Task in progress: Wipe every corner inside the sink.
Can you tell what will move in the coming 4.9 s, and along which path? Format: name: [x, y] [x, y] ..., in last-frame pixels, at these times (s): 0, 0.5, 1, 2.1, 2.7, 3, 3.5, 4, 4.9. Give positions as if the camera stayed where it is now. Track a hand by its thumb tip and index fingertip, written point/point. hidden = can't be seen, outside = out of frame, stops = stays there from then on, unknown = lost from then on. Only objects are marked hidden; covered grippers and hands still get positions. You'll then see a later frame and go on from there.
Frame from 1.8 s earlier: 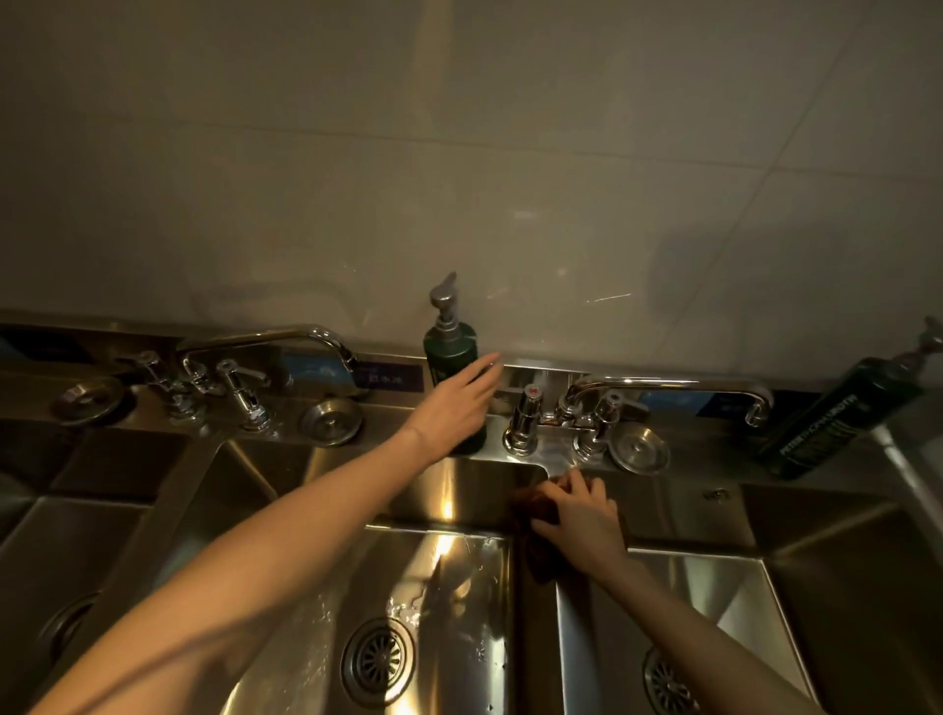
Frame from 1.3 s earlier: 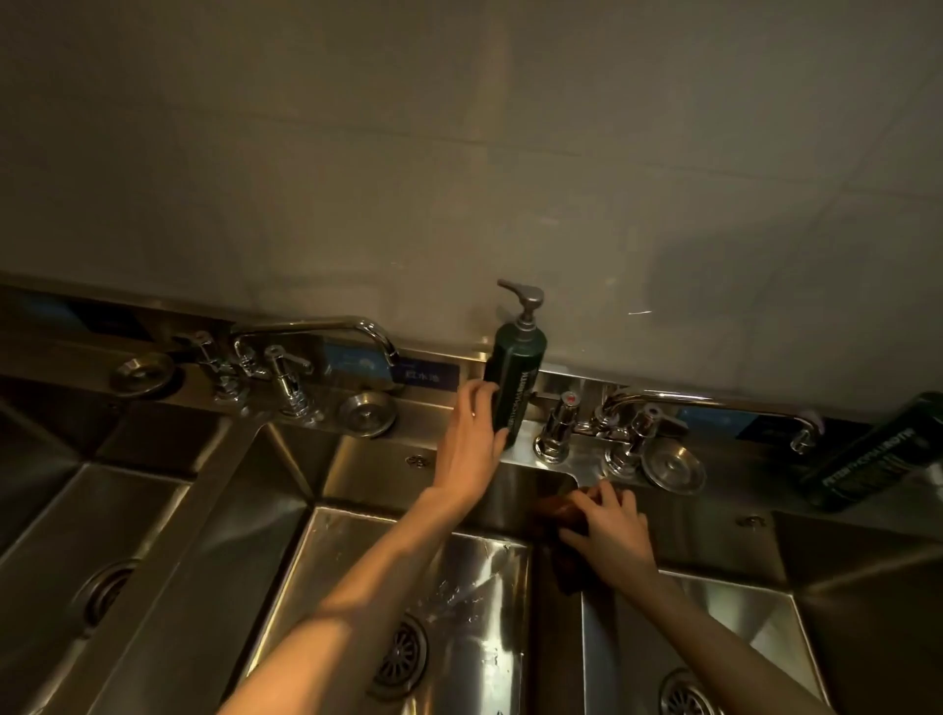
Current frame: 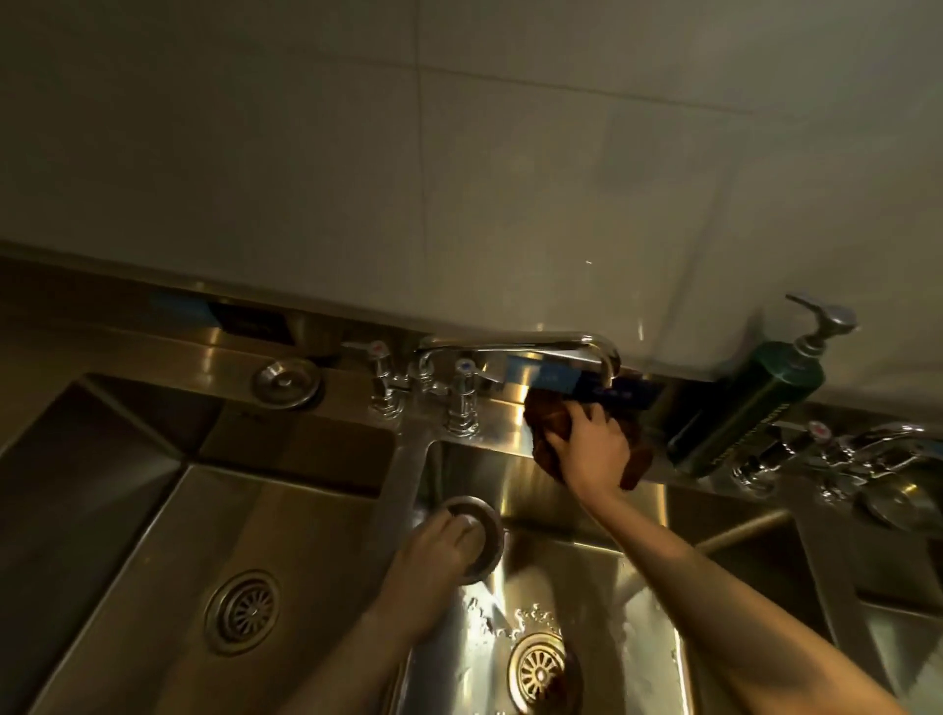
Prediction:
brown cleaning cloth: [575, 438] [537, 451] [510, 450] [643, 537] [635, 569] [626, 550] [630, 580] [539, 631] [424, 508]
round metal drain stopper: [470, 538] [454, 548] [445, 578] [537, 435] [525, 421] [521, 427] stops
left hand: [465, 563]/[483, 547] [448, 595]/[465, 560] [439, 630]/[454, 595] [534, 436]/[550, 410] [521, 424]/[536, 404] [515, 426]/[526, 407] [422, 508]/[450, 485] [379, 621]/[389, 568] [373, 619]/[390, 561]
right hand: [552, 428]/[567, 400] [509, 458]/[509, 424] [482, 476]/[476, 444] [621, 539]/[618, 509] [617, 574]/[609, 536] [604, 553]/[601, 515] [609, 591]/[602, 541] [525, 647]/[521, 595] [428, 489]/[442, 476]

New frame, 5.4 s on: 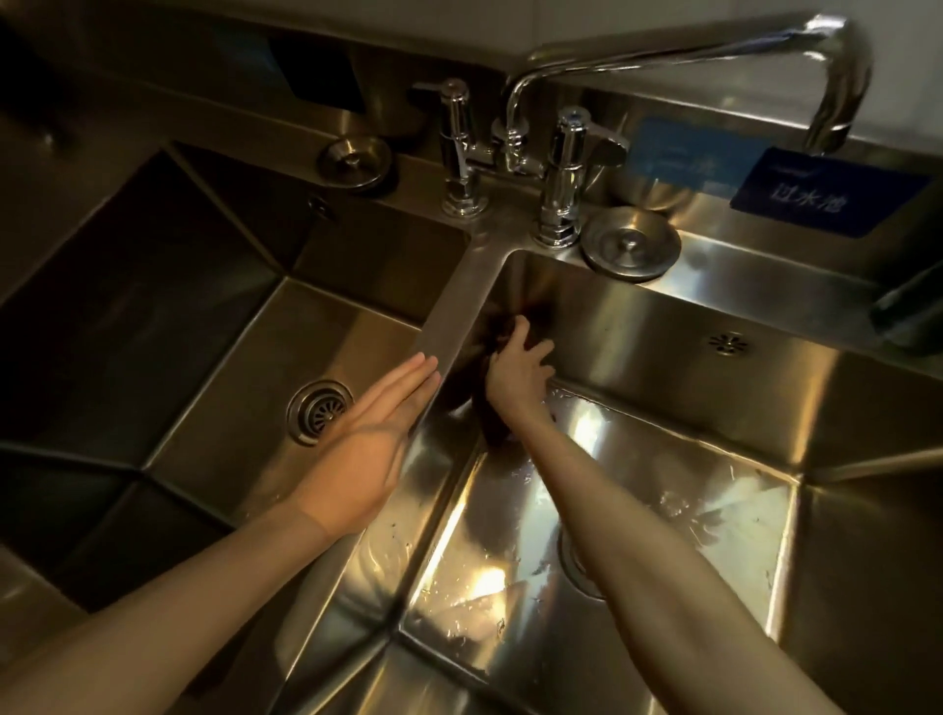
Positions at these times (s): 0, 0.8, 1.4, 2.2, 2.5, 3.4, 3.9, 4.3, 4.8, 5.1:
brown cleaning cloth: [494, 386] [453, 463] [400, 548] [376, 603] [409, 621] [372, 692] [451, 666] outside outside outside
left hand: [412, 420]/[443, 368] [408, 418]/[431, 371] [395, 407]/[414, 371] [405, 404]/[426, 369] [413, 418]/[428, 369] [300, 595]/[348, 537] outside outside outside outside
right hand: [495, 354]/[518, 321] [448, 466]/[481, 401] [385, 557]/[428, 469] [356, 624]/[410, 547] [416, 597]/[439, 565] outside/[370, 619] [449, 671]/[404, 636] outside outside outside

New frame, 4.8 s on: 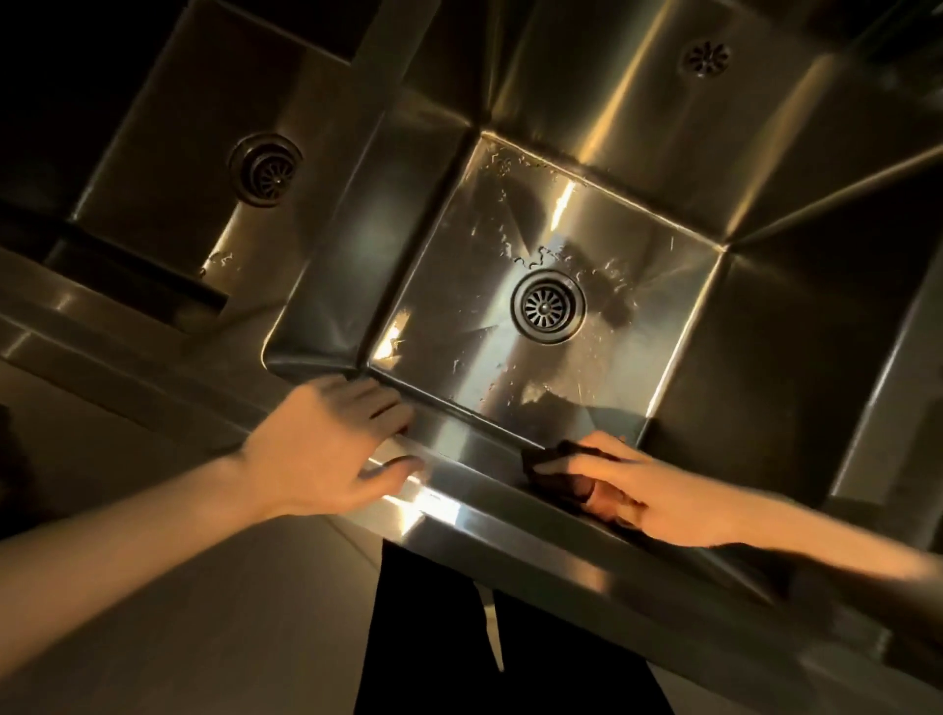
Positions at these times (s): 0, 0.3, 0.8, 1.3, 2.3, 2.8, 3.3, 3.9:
brown cleaning cloth: [582, 481] [531, 441] [596, 477] [697, 550] [568, 434] [591, 438] [685, 423] [689, 452]
left hand: [418, 458]/[395, 434] [415, 460]/[395, 432] [412, 454]/[397, 425] [421, 460]/[401, 429] [487, 420]/[474, 391] [557, 444]/[589, 455] [661, 432]/[709, 418] [699, 468]/[705, 433]
right hand: [597, 492]/[542, 461] [535, 446]/[485, 427] [598, 478]/[557, 466] [710, 572]/[642, 536] [604, 473]/[565, 460] [712, 553]/[720, 571] [706, 559]/[718, 573] [713, 552]/[723, 570]

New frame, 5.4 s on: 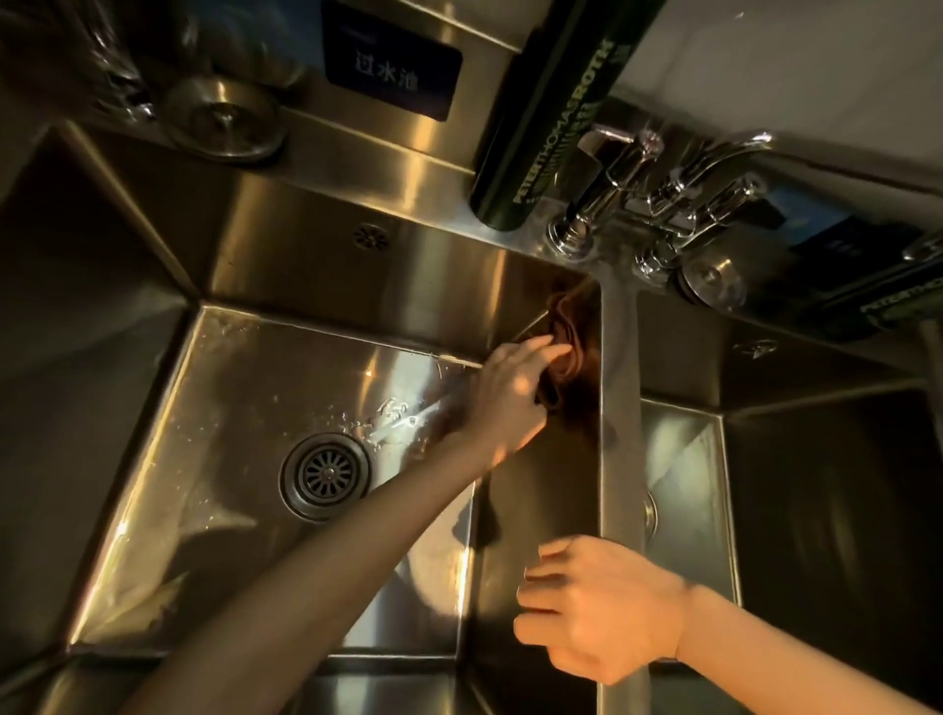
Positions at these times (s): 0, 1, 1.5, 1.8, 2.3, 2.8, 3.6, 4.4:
brown cleaning cloth: [557, 354] [466, 343] [442, 376] [413, 376] [434, 380] [202, 216] [268, 317] [253, 340]
left hand: [531, 392]/[555, 337] [451, 380]/[487, 342] [383, 436]/[417, 400] [200, 404]/[205, 396] outside outside outside outside
right hand: [541, 647]/[550, 640] [536, 454]/[540, 455] [540, 459]/[535, 459] [450, 399]/[425, 368] [417, 377]/[421, 345] [181, 261]/[172, 193] [254, 322]/[252, 299] [234, 336]/[255, 321]

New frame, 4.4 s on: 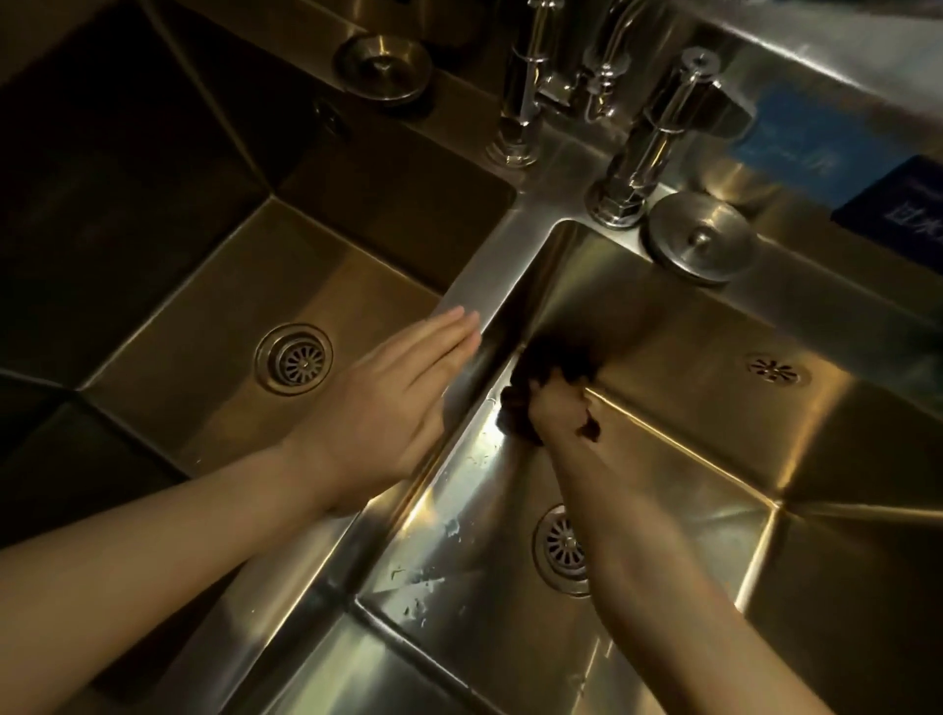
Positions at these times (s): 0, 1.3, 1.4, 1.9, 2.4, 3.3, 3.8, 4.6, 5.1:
brown cleaning cloth: [545, 391] [508, 491] [527, 466] [491, 501] [464, 605] [418, 560] outside [594, 698] [688, 625]
left hand: [443, 387]/[471, 327] [444, 393]/[472, 326] [448, 417]/[495, 351] [453, 424]/[484, 396] [453, 423]/[469, 411] [454, 421]/[461, 414] [453, 446]/[459, 408] [566, 688]/[600, 699] [684, 686]/[704, 666]
right hand: [534, 384]/[550, 373] [500, 528]/[483, 506] [503, 499]/[492, 457] [471, 539]/[457, 501] [450, 661]/[433, 637] [392, 622]/[388, 614] outside outside outside

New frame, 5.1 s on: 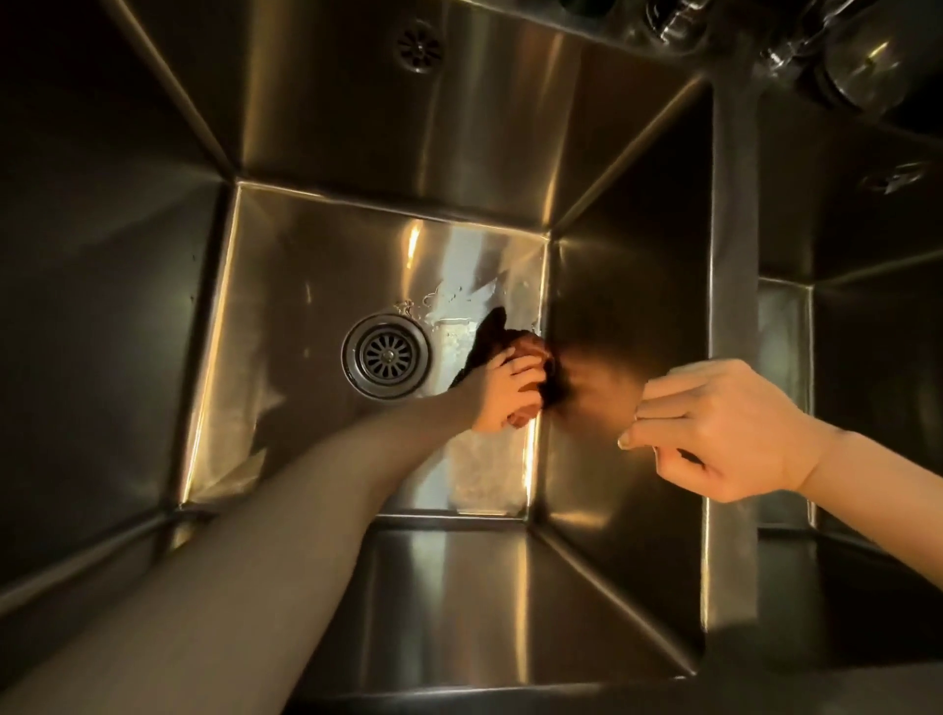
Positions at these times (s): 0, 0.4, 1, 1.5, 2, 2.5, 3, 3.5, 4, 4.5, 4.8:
brown cleaning cloth: [510, 369] [502, 436] [503, 287] [460, 270] [504, 271] [368, 271] [493, 328] [485, 365] [475, 390] [483, 371] [444, 290]
left hand: [517, 413]/[532, 393] [509, 460]/[518, 419] [541, 321]/[549, 277] [472, 313]/[486, 270] [551, 296]/[556, 249] [399, 322]/[400, 270] [509, 379]/[533, 351] [475, 441]/[509, 403] [391, 497]/[384, 492] [221, 593]/[228, 589] [221, 591]/[225, 599]
right hand: [655, 442]/[638, 448] [649, 451]/[650, 453] [653, 402]/[628, 401] [646, 394]/[635, 399] [644, 387]/[635, 391] [653, 391]/[636, 395] [649, 395]/[637, 398] [646, 391]/[644, 394] [517, 410]/[504, 342] [443, 394]/[468, 344] [403, 295]/[438, 231]

